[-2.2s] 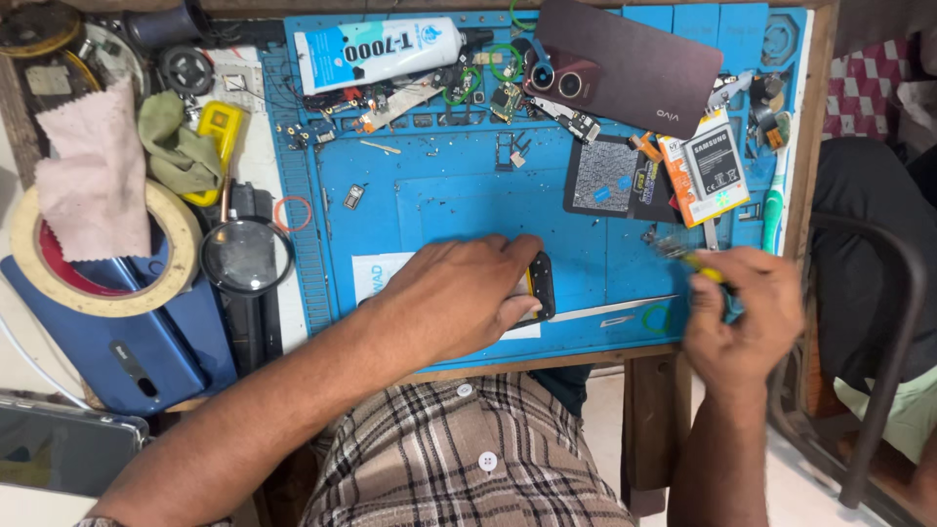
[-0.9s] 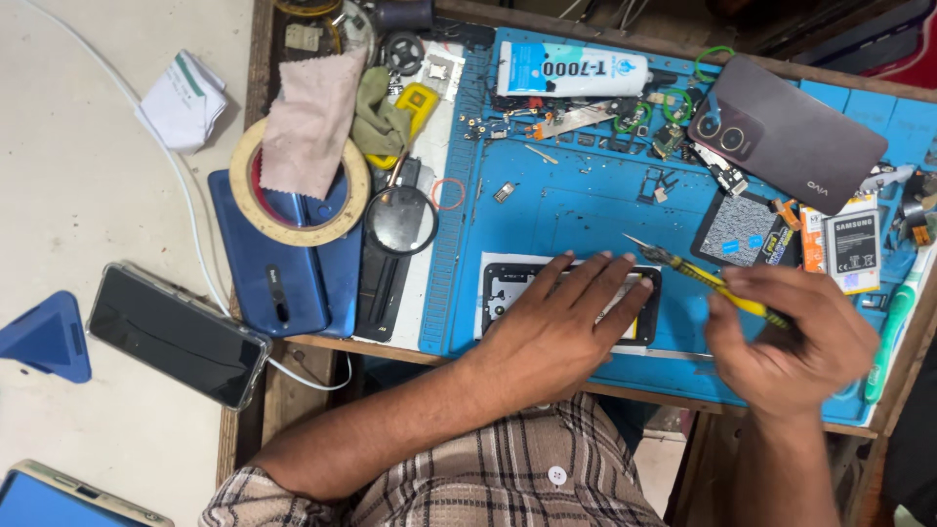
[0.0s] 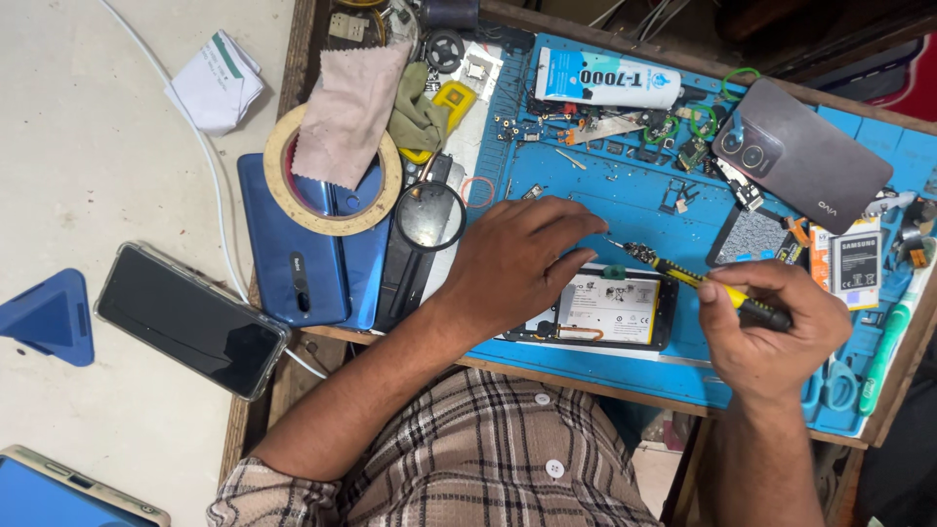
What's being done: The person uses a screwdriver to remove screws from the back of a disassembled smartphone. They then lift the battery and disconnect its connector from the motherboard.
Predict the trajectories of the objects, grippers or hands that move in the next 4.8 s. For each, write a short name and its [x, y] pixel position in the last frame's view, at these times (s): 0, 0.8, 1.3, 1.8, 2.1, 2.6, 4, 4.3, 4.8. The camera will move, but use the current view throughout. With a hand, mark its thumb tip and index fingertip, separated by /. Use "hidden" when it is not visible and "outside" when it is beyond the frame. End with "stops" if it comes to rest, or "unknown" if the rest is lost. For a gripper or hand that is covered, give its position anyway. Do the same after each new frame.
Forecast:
yellow and black screwdriver: [714, 290] [718, 301] [830, 321] [792, 356] [774, 356] [728, 347] [693, 328] [701, 327] [705, 326]
disassembled black smartphone with exposed battery: [584, 307] [584, 307] [584, 307] [575, 308] [548, 301] stops
left hand: [587, 261]/[597, 228] [601, 262]/[606, 255] [669, 307]/[694, 238] [615, 354]/[643, 267] [594, 348]/[615, 258] [594, 351]/[615, 259] [616, 350]/[619, 268] stops
right hand: [707, 276]/[720, 276] [706, 285]/[736, 282] [791, 321]/outside [778, 351]/[887, 396] [755, 350]/[861, 389] [710, 351]/[806, 380] [677, 359]/[750, 331] [684, 357]/[761, 332] [680, 351]/[763, 335]

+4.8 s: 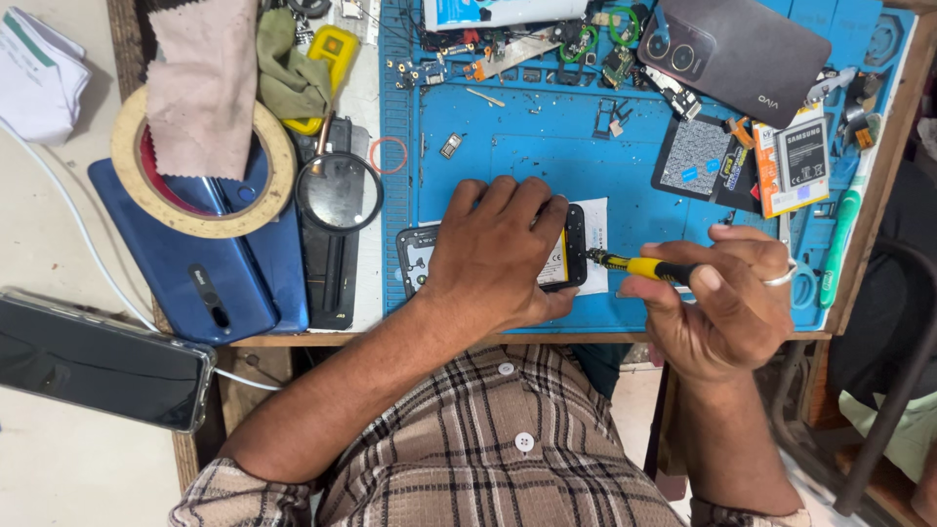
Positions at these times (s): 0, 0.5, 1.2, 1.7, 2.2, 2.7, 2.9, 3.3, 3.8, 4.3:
yellow and black screwdriver: [644, 266] [648, 266] [670, 251] [790, 238] [763, 243] [679, 256] [675, 257] [667, 258] [667, 258] [637, 268]
left hand: [563, 303]/[554, 208] [567, 299]/[556, 211] [575, 294]/[567, 201] [575, 302]/[603, 223] [571, 289]/[591, 241] [572, 299]/[569, 188] [573, 295]/[570, 186] [572, 295]/[563, 196] [568, 294]/[562, 197] [568, 295]/[557, 207]
right hand: [623, 296]/[703, 269] [625, 289]/[707, 264] [638, 268]/[737, 235] [766, 239]/[891, 235] [738, 242]/[851, 233] [643, 259]/[757, 260] [639, 262]/[748, 264] [631, 261]/[740, 269] [633, 264]/[738, 265] [620, 287]/[693, 267]

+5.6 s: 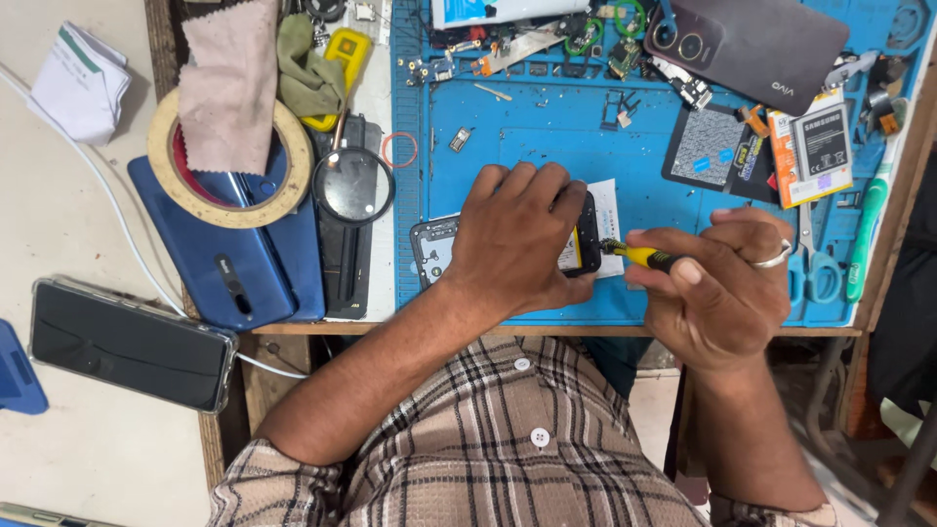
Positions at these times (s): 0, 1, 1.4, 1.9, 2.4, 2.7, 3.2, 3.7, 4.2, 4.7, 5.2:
yellow and black screwdriver: [641, 256] [656, 237] [808, 221] [788, 232] [771, 229] [774, 230] [755, 204] [707, 250] [685, 245] [657, 258] [644, 254]
left hand: [585, 283]/[572, 202] [592, 278]/[579, 191] [598, 282]/[588, 179] [608, 237]/[590, 184] [603, 243]/[588, 181] [604, 233]/[592, 193] [594, 245]/[584, 198] [578, 304]/[586, 182] [587, 290]/[586, 184] [588, 289]/[581, 194] [587, 289]/[575, 197]
right hand: [618, 266]/[670, 257] [626, 254]/[703, 226] [782, 231]/[893, 223] [770, 232]/[874, 230] [750, 235]/[857, 229] [759, 232]/[843, 219] [741, 203]/[855, 194] [682, 263]/[794, 253] [658, 263]/[760, 252] [629, 277]/[698, 259] [627, 280]/[687, 255]

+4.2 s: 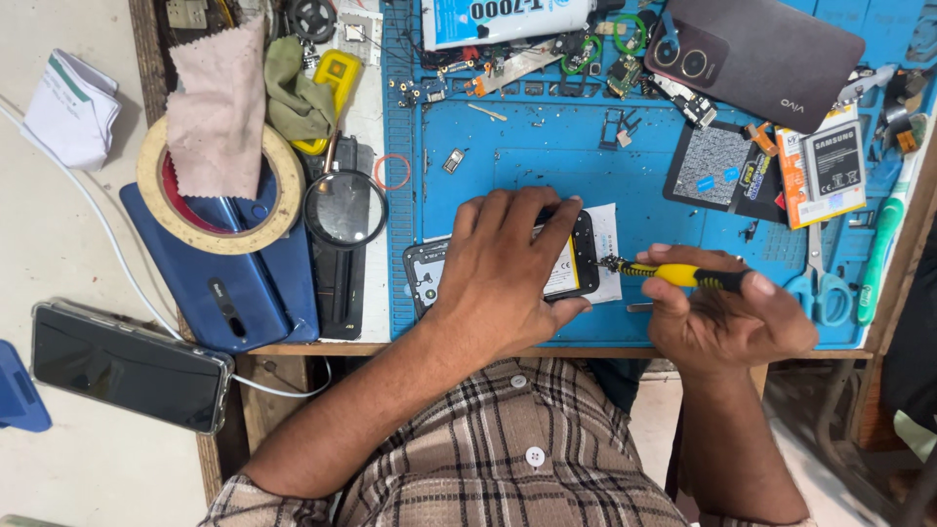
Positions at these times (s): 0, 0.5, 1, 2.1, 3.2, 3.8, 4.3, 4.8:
yellow and black screwdriver: [675, 274] [643, 292] [630, 288] [638, 284] [797, 262] [785, 264] [768, 266] [684, 257]
left hand: [577, 314]/[575, 207] [579, 313]/[570, 216] [577, 313]/[564, 219] [582, 309]/[567, 216] [606, 315]/[580, 208] [596, 258]/[578, 211] [577, 224]/[573, 217] [577, 325]/[575, 217]
right hand: [648, 291]/[752, 285] [616, 308]/[684, 297] [614, 311]/[672, 295] [620, 306]/[684, 293] [786, 269]/[899, 265] [772, 272]/[871, 263] [755, 265]/[862, 267] [653, 266]/[764, 270]

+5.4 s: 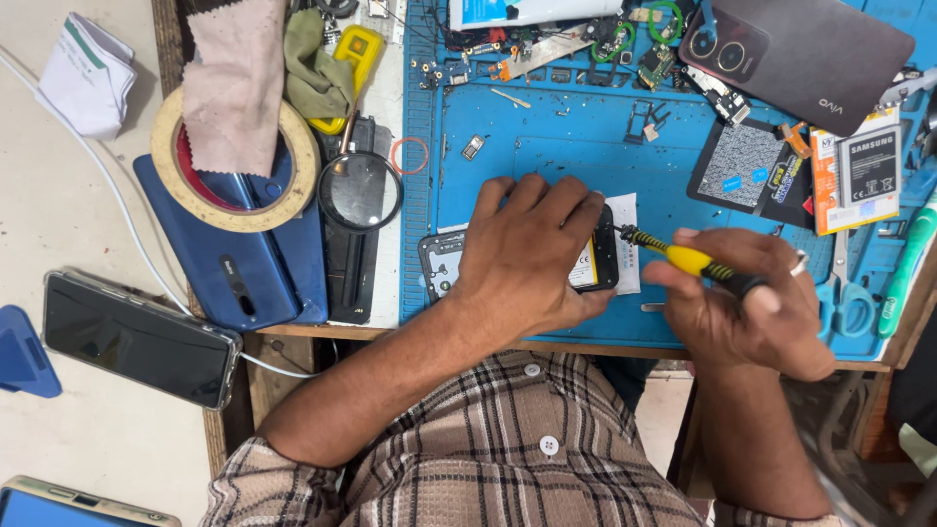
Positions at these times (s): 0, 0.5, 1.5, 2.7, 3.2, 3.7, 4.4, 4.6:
yellow and black screwdriver: [687, 259] [685, 268] [687, 278] [722, 239] [717, 235] [683, 246] stops
right hand: [651, 269]/[763, 290] [647, 285]/[752, 306] [653, 307]/[748, 323] [714, 259]/[811, 259] [711, 250]/[803, 253] [651, 269]/[751, 270] [659, 278]/[760, 260] [662, 267]/[754, 244]

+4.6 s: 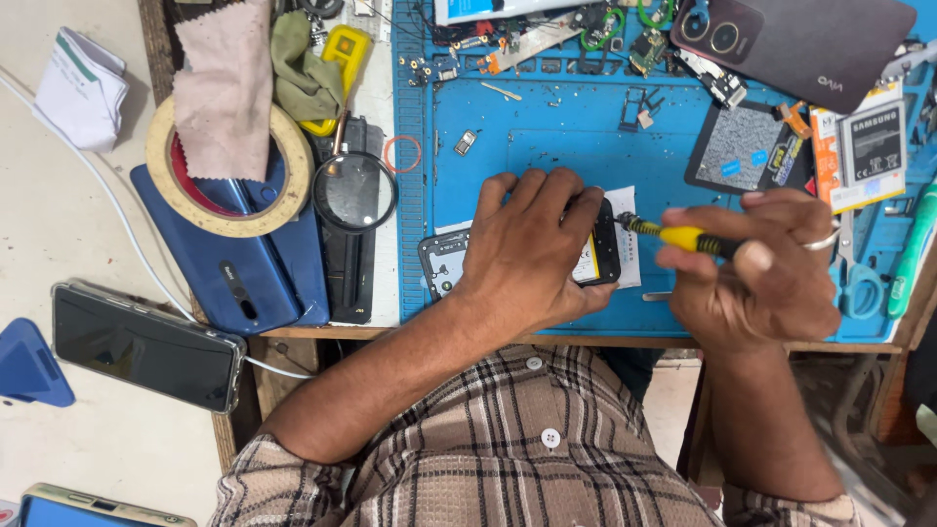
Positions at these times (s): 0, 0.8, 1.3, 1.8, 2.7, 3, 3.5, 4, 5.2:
yellow and black screwdriver: [679, 237] [893, 233] [899, 247] [858, 240] [708, 251] [701, 249] [597, 125] [682, 130] [679, 136]
disassembled black smartphone with exposed battery: [518, 259] [526, 257] [523, 257] [513, 259] [499, 259] stops
left hand: [603, 295]/[592, 202] [608, 303]/[599, 195] [547, 323]/[542, 192] [544, 319]/[539, 209] [582, 293]/[573, 274] [580, 291]/[575, 277] [460, 223]/[435, 190] [504, 218]/[491, 180] [535, 205]/[537, 190]
right hand: [654, 259]/[744, 232] [910, 235]/[871, 217] [916, 253]/[881, 238] [883, 259]/[848, 229] [710, 254]/[814, 229] [686, 260]/[804, 229] [577, 131]/[685, 88] [678, 132]/[783, 90] [703, 120]/[767, 91]

